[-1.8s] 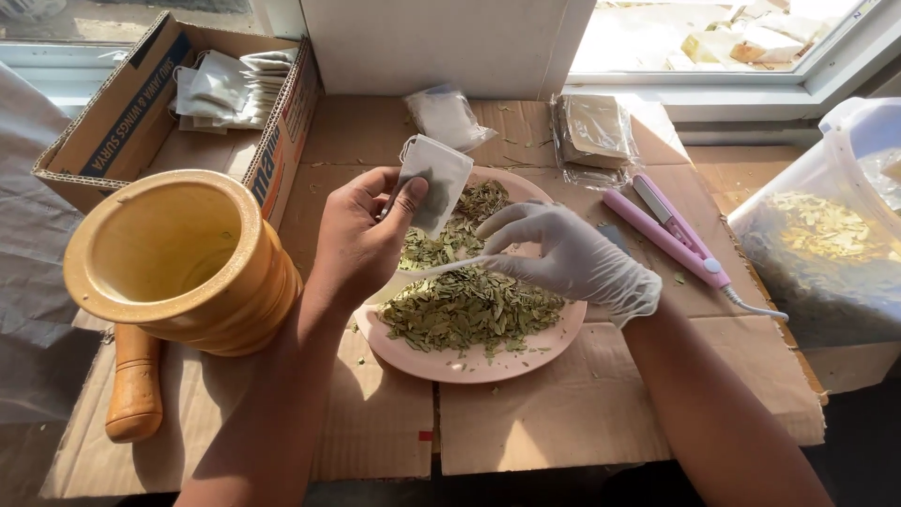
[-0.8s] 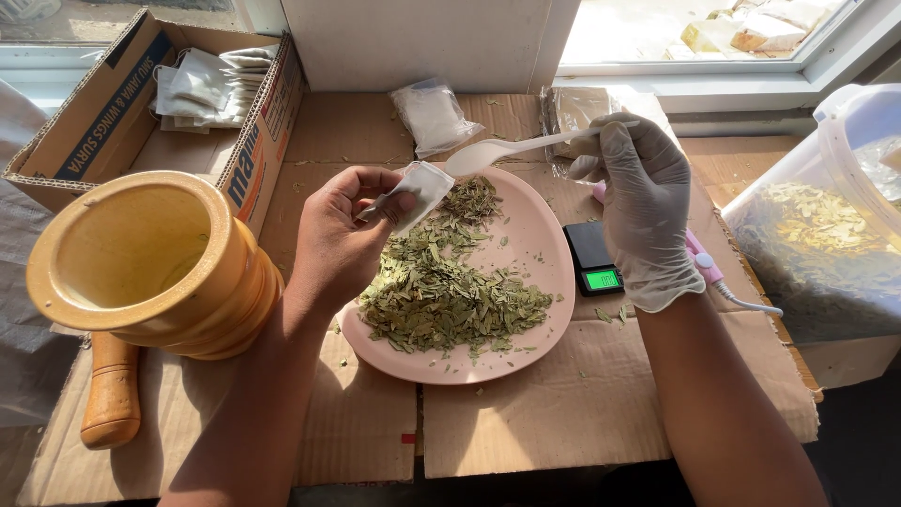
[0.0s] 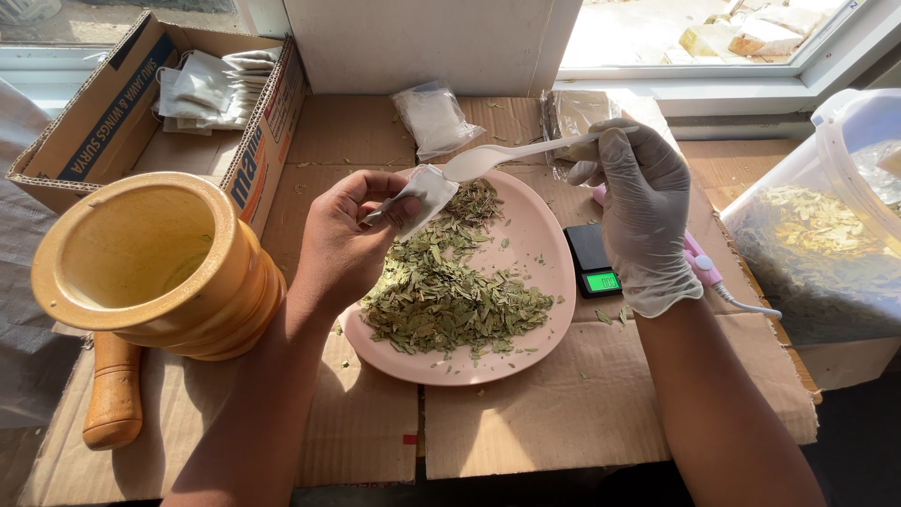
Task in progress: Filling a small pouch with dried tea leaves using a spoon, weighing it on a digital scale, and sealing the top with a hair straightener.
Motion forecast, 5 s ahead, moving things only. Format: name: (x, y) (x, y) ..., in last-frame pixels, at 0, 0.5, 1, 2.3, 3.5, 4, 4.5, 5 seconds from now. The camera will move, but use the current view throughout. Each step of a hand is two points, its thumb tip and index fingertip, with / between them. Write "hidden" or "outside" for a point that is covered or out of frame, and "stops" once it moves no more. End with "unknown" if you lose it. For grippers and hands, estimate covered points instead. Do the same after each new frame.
small white tea pouch: (421, 199) (422, 200) (421, 192) (416, 210) (416, 210) (416, 210) (415, 212) (408, 216)
white plastic spoon: (521, 151) (518, 155) (500, 166) (484, 190) (468, 194) (468, 195) (464, 198) (455, 202)
left hand: (420, 204)/(409, 191) (420, 204)/(409, 191) (439, 230)/(405, 163) (407, 243)/(403, 184) (414, 235)/(411, 165) (416, 233)/(413, 166) (410, 232)/(405, 167) (405, 233)/(392, 158)
right hand: (607, 134)/(596, 134) (598, 137)/(587, 135) (566, 157)/(559, 144) (538, 172)/(531, 163) (527, 176)/(512, 170) (529, 173)/(512, 168) (525, 176)/(508, 174) (517, 181)/(501, 180)

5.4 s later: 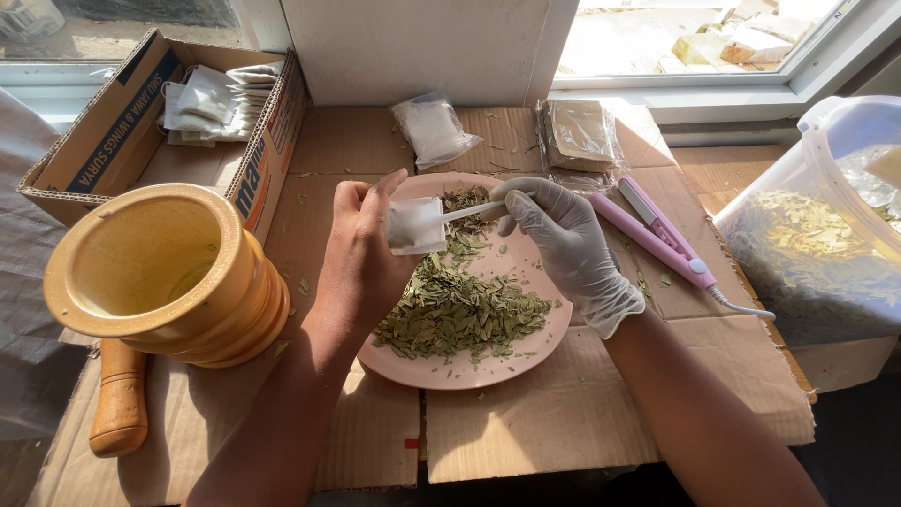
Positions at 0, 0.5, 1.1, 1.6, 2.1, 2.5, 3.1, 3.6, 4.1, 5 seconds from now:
small white tea pouch: (415, 225) (416, 225) (407, 219) (407, 217) (397, 212) (378, 197) (386, 204) (361, 197) (448, 263) (478, 234)
white plastic spoon: (459, 213) (461, 212) (467, 202) (474, 199) (483, 189) (494, 181) (496, 183) (438, 261) (461, 271) (461, 271)
left hand: (418, 244)/(401, 170) (418, 245)/(402, 177) (409, 240)/(390, 174) (409, 240)/(389, 173) (405, 228)/(378, 168) (408, 216)/(380, 179) (409, 215)/(385, 182) (406, 211)/(414, 180) (484, 304)/(485, 290) (458, 233)/(466, 232)
right hand: (504, 195)/(491, 193) (507, 191)/(493, 194) (526, 180)/(508, 180) (530, 179)/(512, 179) (549, 171)/(531, 168) (572, 163)/(552, 158) (572, 163)/(553, 160) (482, 241)/(467, 238) (457, 245)/(445, 236) (485, 204)/(480, 192)

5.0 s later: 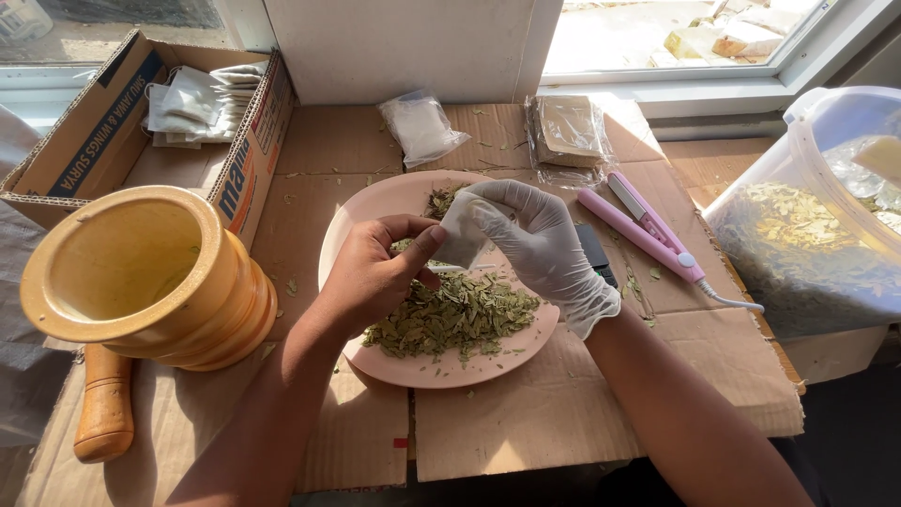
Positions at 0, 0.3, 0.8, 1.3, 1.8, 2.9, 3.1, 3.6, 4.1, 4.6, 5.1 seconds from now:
small white tea pouch: (462, 231) (466, 231) (462, 224) (456, 216) (439, 210) (462, 156) (530, 169) (582, 217) (583, 234) stops
left hand: (442, 231)/(451, 230) (439, 233)/(447, 232) (432, 227)/(437, 226) (428, 221)/(427, 219) (450, 244)/(425, 225) (458, 199)/(464, 188) (521, 211)/(523, 199) (573, 245)/(572, 251) (562, 254)/(565, 250) (560, 244)/(567, 222) (567, 252)/(572, 228)
right hand: (468, 201)/(463, 189) (459, 200)/(459, 184) (461, 208)/(467, 166) (456, 215)/(458, 198) (429, 246)/(430, 208) (497, 176)/(492, 129) (560, 183)/(572, 122) (599, 235)/(580, 210) (607, 225)/(589, 207) stops

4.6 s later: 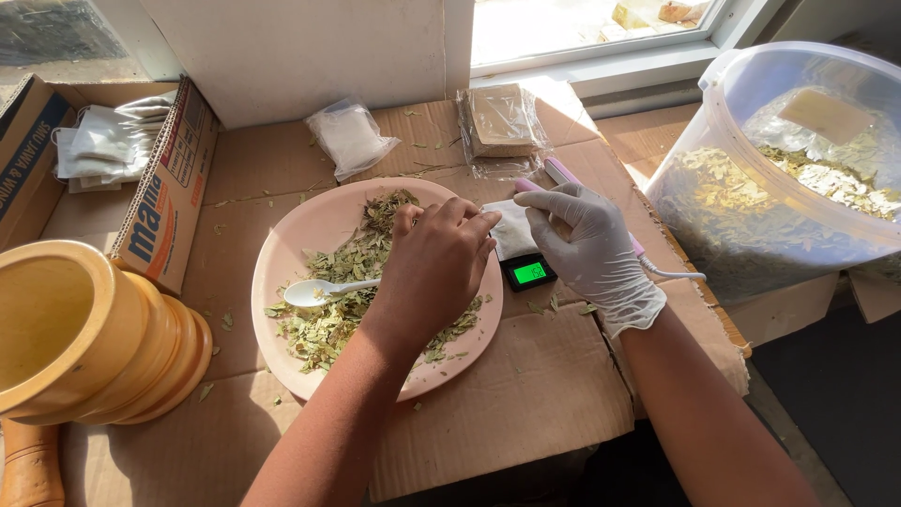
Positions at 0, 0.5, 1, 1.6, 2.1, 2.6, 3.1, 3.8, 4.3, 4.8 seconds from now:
small white tea pouch: (511, 228) (511, 228) (511, 228) (511, 228) (515, 230) (511, 210) (500, 213) (492, 209) (492, 215) (491, 217)
pink hair straightener: (563, 182) (563, 182) (563, 182) (563, 182) (563, 182) (563, 182) (563, 182) (586, 175) (544, 205) (541, 207)
left hand: (488, 241)/(494, 218) (495, 249)/(500, 223) (499, 249)/(501, 222) (497, 250)/(502, 221) (497, 245)/(512, 210) (508, 230)/(486, 194) (485, 212)/(482, 201) (469, 199)/(473, 193) (472, 194)/(479, 188) (476, 197)/(481, 189)
right hand: (522, 211)/(510, 195) (523, 211)/(510, 197) (523, 213)/(510, 200) (525, 213)/(512, 198) (518, 230)/(513, 196) (511, 219)/(518, 206) (564, 196)/(588, 155) (559, 186)/(590, 131) (518, 224)/(539, 175) (516, 224)/(537, 180)

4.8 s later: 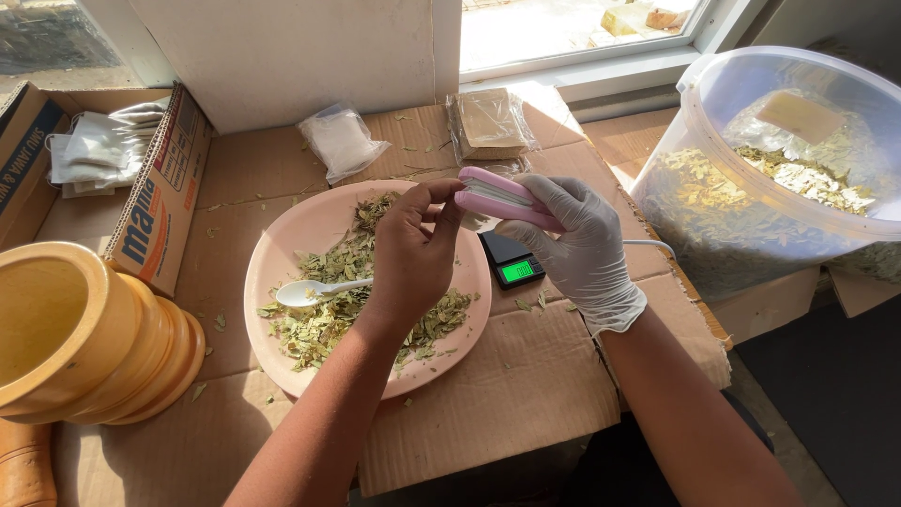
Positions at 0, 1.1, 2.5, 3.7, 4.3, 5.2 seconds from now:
small white tea pouch: (477, 215) (478, 217) (455, 228) stops
left hand: (462, 197)/(467, 189) (463, 196)/(468, 187) (500, 217)/(477, 186) stops
right hand: (502, 223)/(521, 180) (503, 220)/(518, 179) (498, 223)/(499, 188) (509, 227)/(513, 202) stops

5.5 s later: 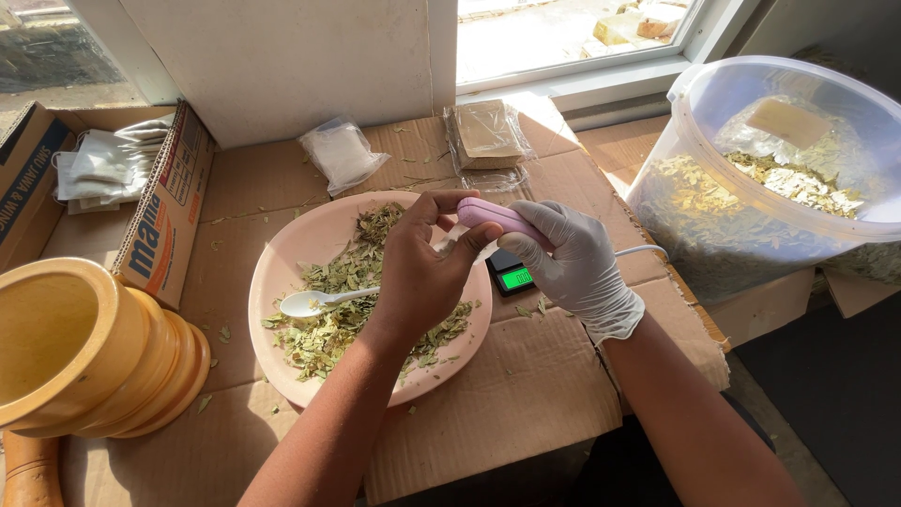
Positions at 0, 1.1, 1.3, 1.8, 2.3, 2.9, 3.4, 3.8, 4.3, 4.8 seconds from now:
small white tea pouch: (450, 239) (450, 239) (457, 230) (480, 223) (484, 220) (483, 220) (489, 212) (475, 227) (489, 210) (501, 204)
pink hair straightener: (514, 223) (513, 224) (518, 220) (530, 206) (532, 203) (532, 201) (537, 197) (520, 210) (541, 195) (551, 188)
left hand: (498, 227)/(471, 200) (499, 226)/(471, 195) (498, 216)/(457, 169) (500, 225)/(488, 223) (496, 230)/(482, 214) (489, 226)/(480, 216) (492, 226)/(481, 221) (485, 225)/(478, 227) (497, 229)/(484, 225) (496, 236)/(482, 241)
right hand: (507, 233)/(510, 211) (503, 232)/(507, 211) (507, 225)/(510, 208) (521, 213)/(519, 202) (523, 207)/(523, 200) (523, 207)/(523, 200) (531, 200)/(531, 196) (514, 216)/(519, 204) (535, 201)/(538, 190) (548, 193)/(548, 185)

